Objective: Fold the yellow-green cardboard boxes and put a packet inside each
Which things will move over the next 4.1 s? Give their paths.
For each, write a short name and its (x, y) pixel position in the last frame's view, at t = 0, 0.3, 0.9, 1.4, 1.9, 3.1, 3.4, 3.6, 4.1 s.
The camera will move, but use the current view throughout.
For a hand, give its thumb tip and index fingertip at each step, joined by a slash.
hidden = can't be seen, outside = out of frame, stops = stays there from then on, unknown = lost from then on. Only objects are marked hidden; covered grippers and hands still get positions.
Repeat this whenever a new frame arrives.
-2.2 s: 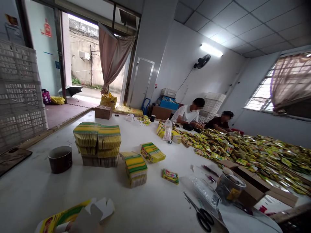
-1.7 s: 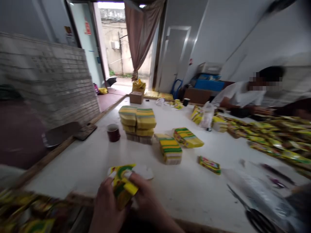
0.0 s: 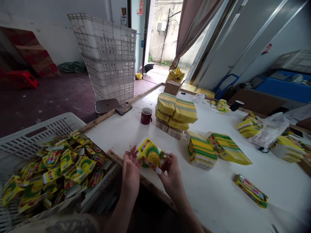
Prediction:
yellow-green cardboard box: (150, 155) (130, 166) (150, 173) (162, 178) (156, 174) (84, 157) stops
yellow-green cardboard box: hidden (151, 154) (151, 154) (151, 154) (151, 154) (141, 165) (140, 167) (152, 165) (157, 176)
left hand: (126, 158)/(132, 151) (123, 164)/(135, 161) (156, 183)/(145, 152) (162, 187)/(163, 173) (153, 182)/(154, 164) (131, 162)/(140, 154) (129, 167)/(146, 161) (146, 162)/(146, 158) (160, 188)/(155, 161)
right hand: (155, 168)/(162, 156) (138, 189)/(142, 170) (164, 178)/(157, 176) (161, 172)/(158, 159) (161, 180)/(160, 162) (153, 180)/(156, 167) (145, 189)/(149, 170) (158, 173)/(156, 170) (166, 180)/(166, 169)

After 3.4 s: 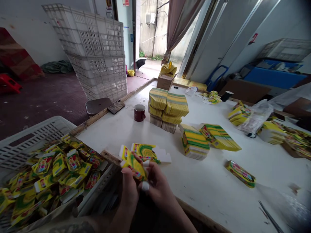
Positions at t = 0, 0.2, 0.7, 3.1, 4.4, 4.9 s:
yellow-green cardboard box: (133, 164) (146, 161) (152, 171) hidden hidden hidden
yellow-green cardboard box: (147, 152) (147, 152) (147, 152) (138, 166) (153, 168) (152, 169)
left hand: (122, 165)/(140, 157) (141, 159)/(140, 155) (156, 182)/(150, 157) (127, 168)/(136, 155) (151, 175)/(149, 157) (152, 176)/(148, 156)
right hand: (141, 184)/(144, 166) (153, 167)/(152, 165) (161, 174)/(160, 164) (144, 181)/(146, 168) (160, 172)/(156, 156) (155, 177)/(155, 161)

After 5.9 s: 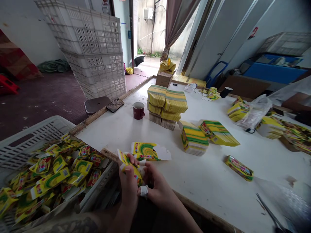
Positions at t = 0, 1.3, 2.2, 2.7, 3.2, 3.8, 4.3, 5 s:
yellow-green cardboard box: (132, 168) (155, 170) (115, 148) hidden hidden hidden hidden hidden
yellow-green cardboard box: (146, 151) (146, 151) (146, 151) (147, 148) (138, 162) (145, 160) (160, 173) (151, 167)
right hand: (137, 191)/(140, 164) (154, 175)/(151, 155) (155, 162)/(161, 144) (155, 158)/(159, 145) (140, 181)/(144, 164) (160, 166)/(155, 164) (160, 162)/(154, 153) (156, 176)/(149, 161)

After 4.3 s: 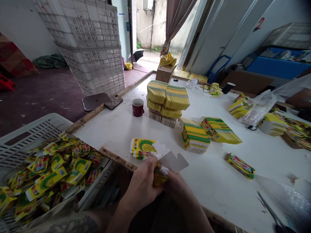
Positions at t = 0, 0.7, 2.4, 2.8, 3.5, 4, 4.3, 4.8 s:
yellow-green cardboard box: (160, 173) (150, 166) (44, 174) stops
yellow-green cardboard box: (144, 147) (144, 147) (135, 161) (135, 160) (144, 155) (147, 158) (149, 165) (156, 168)
left hand: (159, 181)/(159, 159) (150, 176)/(146, 153) (136, 175)/(134, 152) (131, 159)/(133, 153) (144, 157)/(145, 153) (138, 159)/(134, 149) (154, 180)/(146, 151) (156, 175)/(158, 159)
right hand: (160, 162)/(153, 152) (155, 175)/(148, 160) (148, 170)/(145, 161) (143, 173)/(139, 167) (151, 165)/(146, 157) (163, 165)/(157, 164) (162, 169)/(154, 167) (159, 159)/(156, 146)

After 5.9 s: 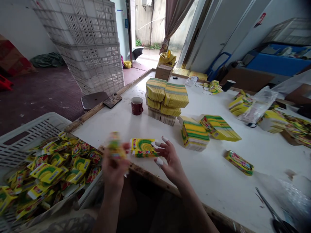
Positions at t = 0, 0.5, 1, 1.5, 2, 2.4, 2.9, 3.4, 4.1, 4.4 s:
yellow-green cardboard box: (116, 147) (60, 166) (60, 166) (60, 166) (60, 166) (60, 166) (60, 166) hidden hidden hidden
yellow-green cardboard box: (144, 147) (145, 147) (139, 161) (145, 167) (157, 170) (152, 165) (153, 165) (127, 171) (80, 180) (80, 180)
yellow-green cardboard box: hidden hidden (143, 146) (143, 146) (143, 146) (143, 146) (143, 146) (144, 147) (145, 162) (146, 160)
left hand: (125, 156)/(121, 142) (113, 156)/(120, 146) unknown
right hand: (154, 159)/(161, 139) (153, 160)/(158, 143) (141, 175)/(143, 162) (161, 169)/(153, 171) (158, 162)/(154, 150) (156, 167)/(151, 151) (155, 174)/(155, 158) (158, 157)/(155, 144) (149, 171)/(148, 163) (165, 161)/(156, 160)

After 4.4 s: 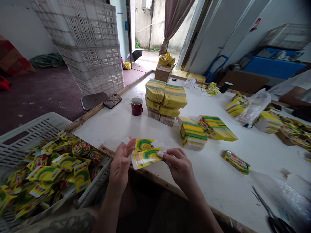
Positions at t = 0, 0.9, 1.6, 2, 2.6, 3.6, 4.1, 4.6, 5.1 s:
yellow-green cardboard box: (147, 157) (153, 171) (148, 162) (125, 162) (75, 161) stops
yellow-green cardboard box: (144, 144) (144, 144) (144, 144) (143, 148) (131, 164) (161, 169) (158, 166) (149, 166) (111, 150)
left hand: (132, 158)/(132, 142) (155, 173)/(152, 154) (151, 170)/(145, 150) (79, 159)/(106, 144) (119, 164)/(132, 153) (163, 175)/(158, 153) (154, 175)/(154, 153) (152, 175)/(147, 150) (126, 158)/(120, 143)
right hand: (165, 159)/(156, 158) (156, 175)/(150, 154) (152, 168)/(153, 149) (159, 157)/(152, 146) (133, 186)/(137, 162) (162, 157)/(168, 142) (153, 165)/(152, 149) (155, 173)/(147, 158) (150, 161)/(154, 143)

